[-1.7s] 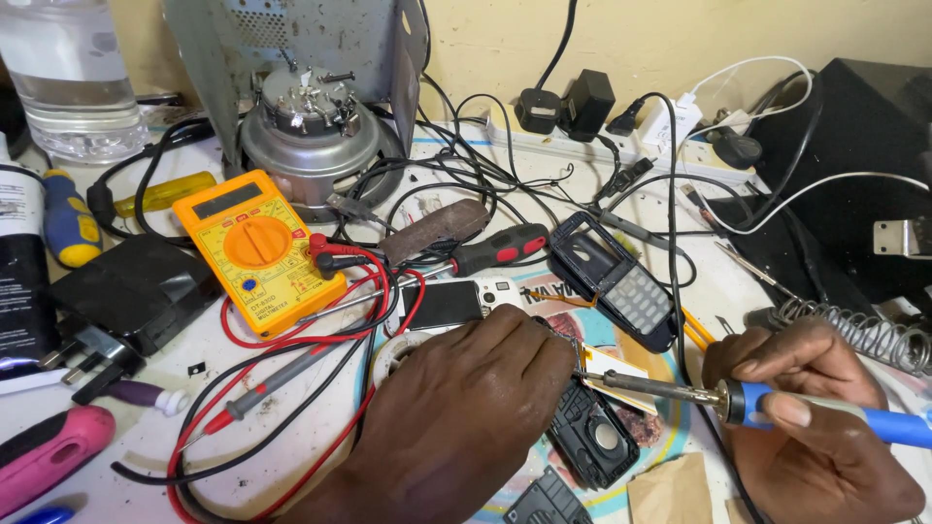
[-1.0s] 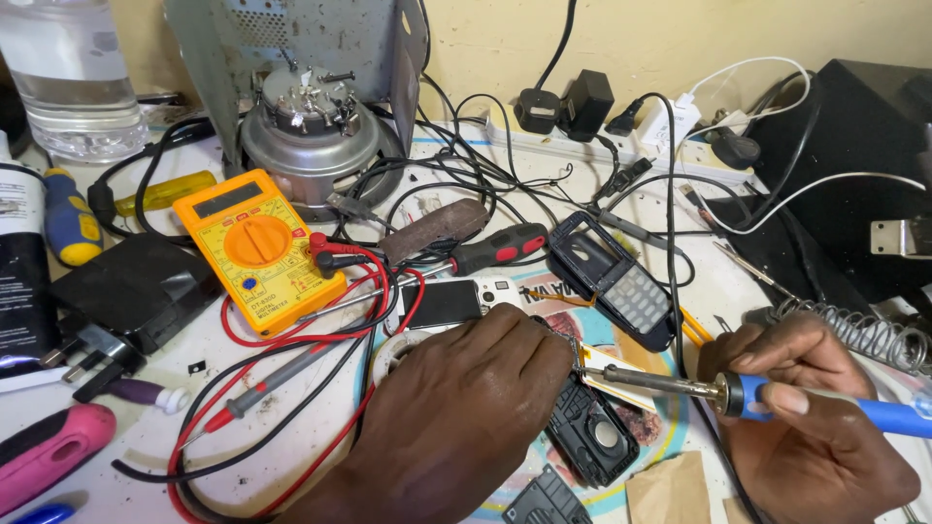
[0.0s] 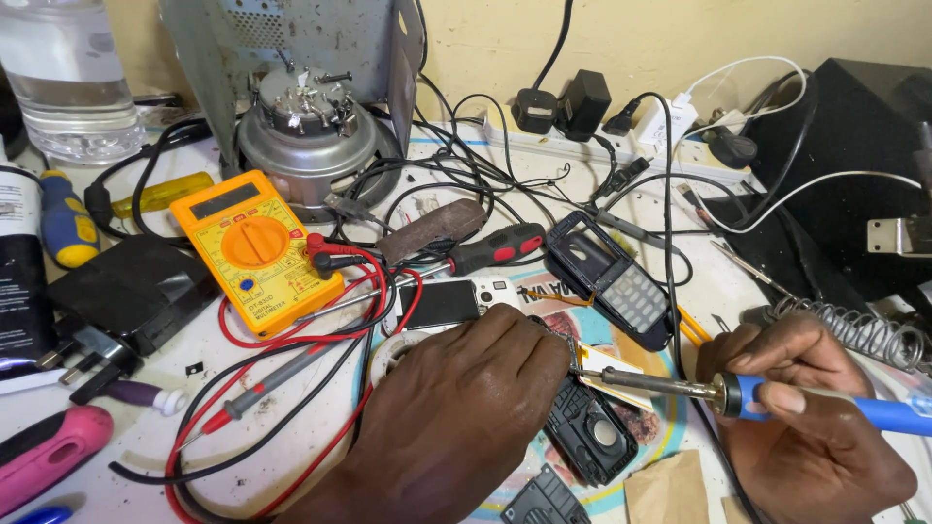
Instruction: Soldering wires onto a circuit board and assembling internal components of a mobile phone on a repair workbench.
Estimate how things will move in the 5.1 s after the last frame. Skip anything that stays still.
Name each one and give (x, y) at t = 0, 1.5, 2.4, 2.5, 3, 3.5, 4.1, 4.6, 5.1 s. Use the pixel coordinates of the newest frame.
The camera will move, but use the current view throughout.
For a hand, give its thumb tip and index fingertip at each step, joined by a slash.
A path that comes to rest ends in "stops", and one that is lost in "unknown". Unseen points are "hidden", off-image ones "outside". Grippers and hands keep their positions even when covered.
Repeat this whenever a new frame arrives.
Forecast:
blue soldering iron: (741, 396) (749, 388) (744, 381) (742, 381) (807, 359) (757, 328) (706, 364) (686, 382) (680, 379)
phone circuit board with attached display: (565, 344) (573, 347) (574, 342) (574, 343) (578, 344) (592, 353) stops
small red component with thin wires: hidden hidden hidden hidden (543, 424) (544, 436) (547, 454) hidden hidden
left hand: (523, 372)/(540, 372) (521, 371)/(538, 372) (521, 375)/(538, 376) (521, 374)/(540, 368) (526, 369)/(542, 364) (553, 385)/(550, 388) (668, 437)/(639, 438) (673, 433)/(640, 455) (667, 431)/(636, 458)
right hand: (789, 393)/(745, 370) (795, 382)/(745, 365) (786, 368)/(741, 359) (783, 368)/(740, 363) (846, 355)/(797, 339) (787, 333)/(763, 310) (700, 409)/(681, 325) (693, 453)/(662, 343) (674, 443)/(655, 341)

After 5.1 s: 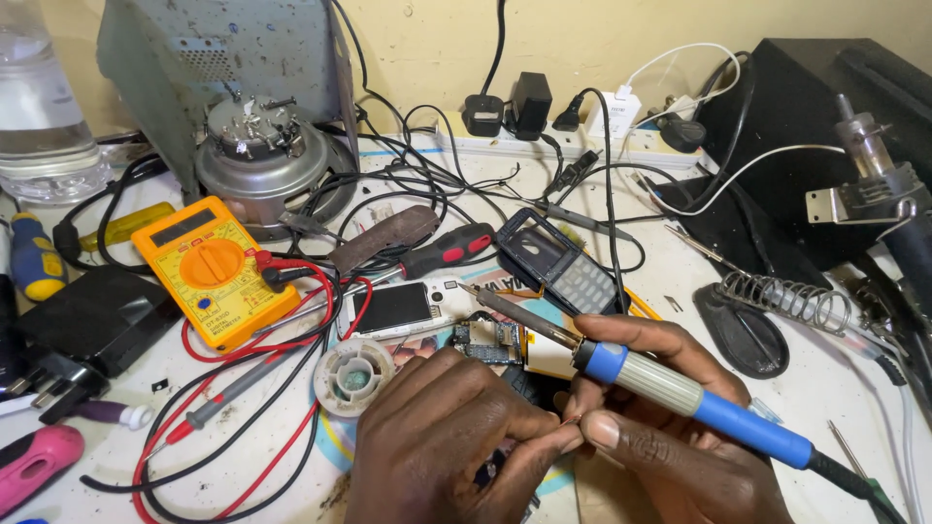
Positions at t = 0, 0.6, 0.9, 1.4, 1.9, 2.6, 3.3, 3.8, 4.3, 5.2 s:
blue soldering iron: (604, 361) (607, 355) (605, 356) (598, 362) (599, 351) (583, 363) (588, 354) (596, 356) (623, 320) (560, 313)
black phone back housing with speaker: (527, 386) (527, 386) (527, 386) (527, 386) (527, 386) (527, 386) (527, 386) (527, 386) (527, 386) (544, 417)
left hand: (573, 409)/(546, 436) (589, 428)/(572, 428) (577, 421)/(554, 431) (582, 438)/(559, 431) (561, 415)/(558, 415) (547, 397)/(545, 410) (537, 404)/(534, 412) (555, 419)/(549, 413) (515, 391)/(515, 395) (517, 385)/(507, 392)
right hand: (596, 421)/(585, 327) (604, 417)/(589, 322) (604, 423)/(588, 318) (603, 430)/(576, 329) (582, 404)/(578, 314) (557, 413)/(562, 326) (575, 419)/(569, 319) (577, 402)/(577, 322) (629, 354)/(616, 287) (537, 371)/(515, 313)

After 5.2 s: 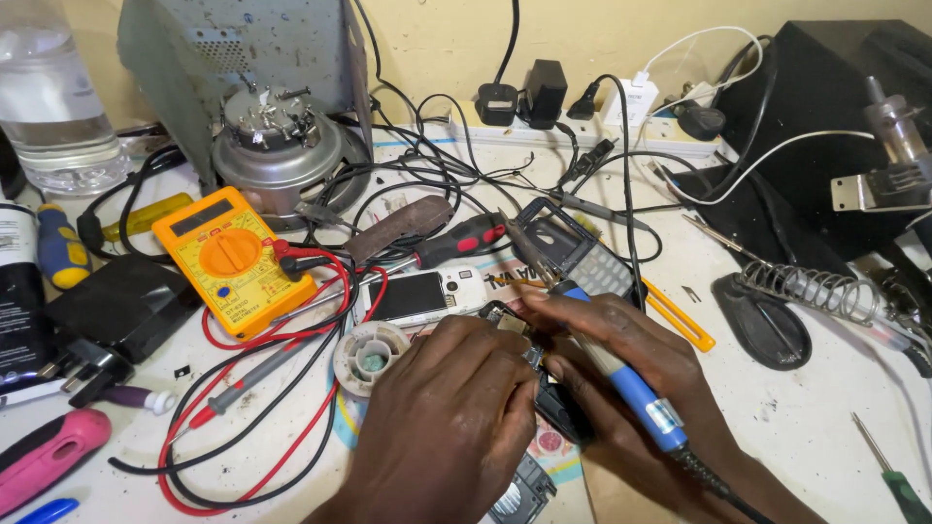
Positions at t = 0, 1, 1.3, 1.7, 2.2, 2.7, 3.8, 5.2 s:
blue soldering iron: (575, 301) (647, 303) (567, 286) (607, 282) (611, 283) (714, 284) (632, 269) hidden
phone circuit board with attached display: (511, 329) (520, 329) (523, 326) (548, 314) (562, 318) (547, 314) (566, 311) (543, 292)
small red component with thin wires: hidden hidden hidden hidden (489, 379) (482, 374) (488, 378) (476, 362)
black phone back housing with speaker: (559, 405) (569, 398) (567, 407) (579, 405) (562, 414) stops
left hand: (531, 373)/(521, 380) (531, 384)/(526, 375) (536, 381)/(530, 371) (546, 380)/(555, 374) (546, 350)/(548, 356) (538, 356)/(542, 364) (545, 379)/(558, 385) (531, 359)/(534, 357)
right hand: (551, 359)/(530, 301) (623, 340)/(624, 280) (546, 359)/(534, 280) (573, 339)/(596, 257) (592, 342)/(589, 262) (755, 298)/(701, 254) (586, 332)/(620, 248) unknown

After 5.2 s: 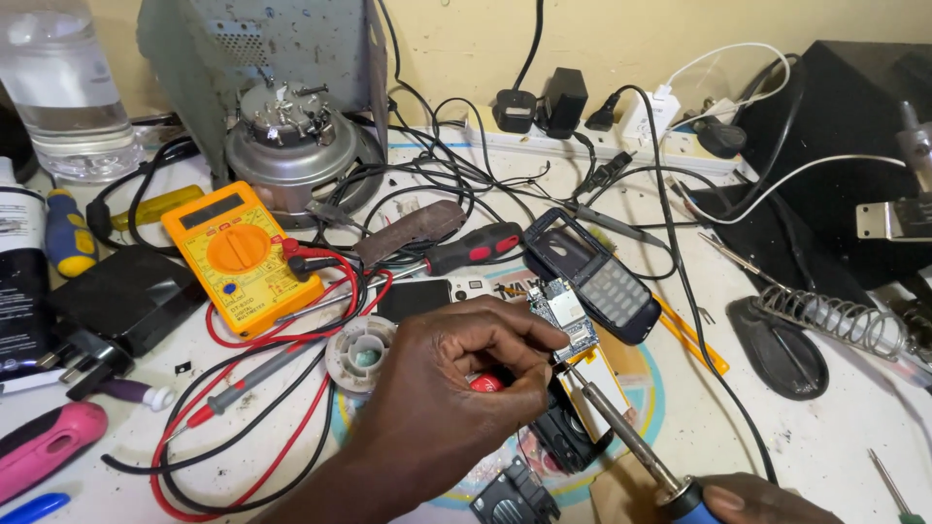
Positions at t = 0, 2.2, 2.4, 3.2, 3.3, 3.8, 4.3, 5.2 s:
blue soldering iron: hidden hidden (735, 482) (724, 302) (682, 316) (617, 336) (639, 305) (679, 281)
phone circuit board with attached display: (562, 317) (568, 326) (569, 330) (564, 337) (560, 335) (560, 340) (566, 349) (574, 338)
small red component with thin wires: (486, 384) (488, 397) (489, 398) (484, 401) (484, 398) (486, 402) (486, 402) (487, 412)
left hand: (543, 385)/(547, 384) (547, 393)/(553, 397) (547, 397)/(554, 397) (544, 400)/(552, 396) (547, 395)/(552, 395) (550, 389)/(556, 394) (552, 396)/(550, 403) (557, 392)/(558, 395)

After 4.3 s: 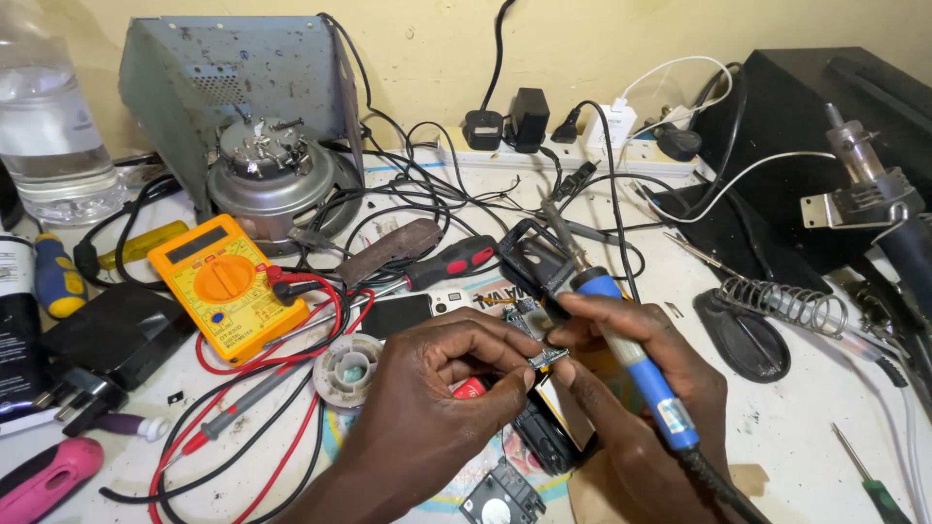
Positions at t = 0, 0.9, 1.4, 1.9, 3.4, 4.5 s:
blue soldering iron: (599, 290) (634, 266) (638, 266) (646, 268) (633, 274) (726, 503)
phone circuit board with attached display: (537, 335) (544, 324) (550, 324) (557, 324) (549, 335) (553, 337)
left hand: (528, 378)/(526, 384) (531, 373)/(531, 374) (534, 374)/(540, 370) (540, 376)/(541, 377) (534, 387)/(533, 394) (535, 390)/(533, 393)
right hand: (556, 362)/(569, 300) (572, 342)/(617, 263) (574, 341)/(623, 266) (579, 342)/(629, 268) (577, 348)/(618, 275) outside/(716, 454)

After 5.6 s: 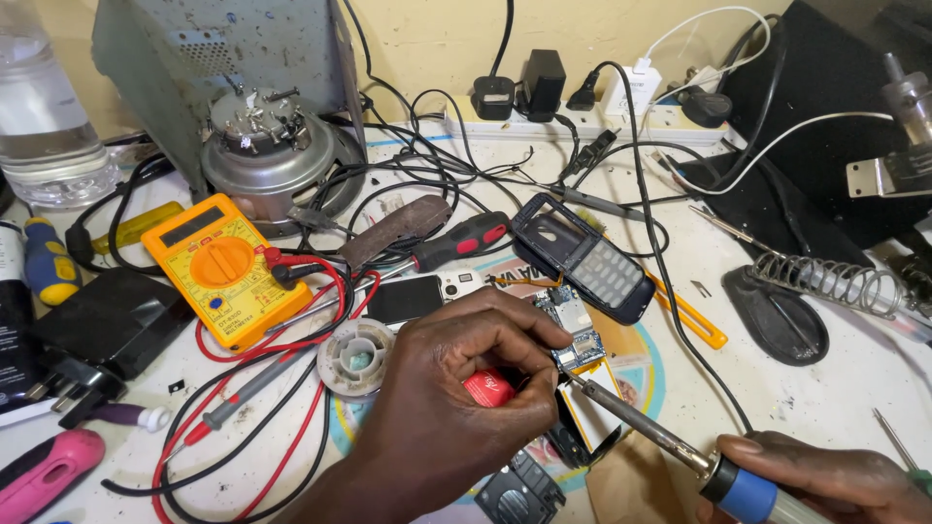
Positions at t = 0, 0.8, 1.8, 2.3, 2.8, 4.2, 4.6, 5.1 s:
right hand: outside/(727, 440) outside/(731, 442) outside/(735, 441) outside/(732, 449) outside/(724, 451) outside/(721, 454) stops

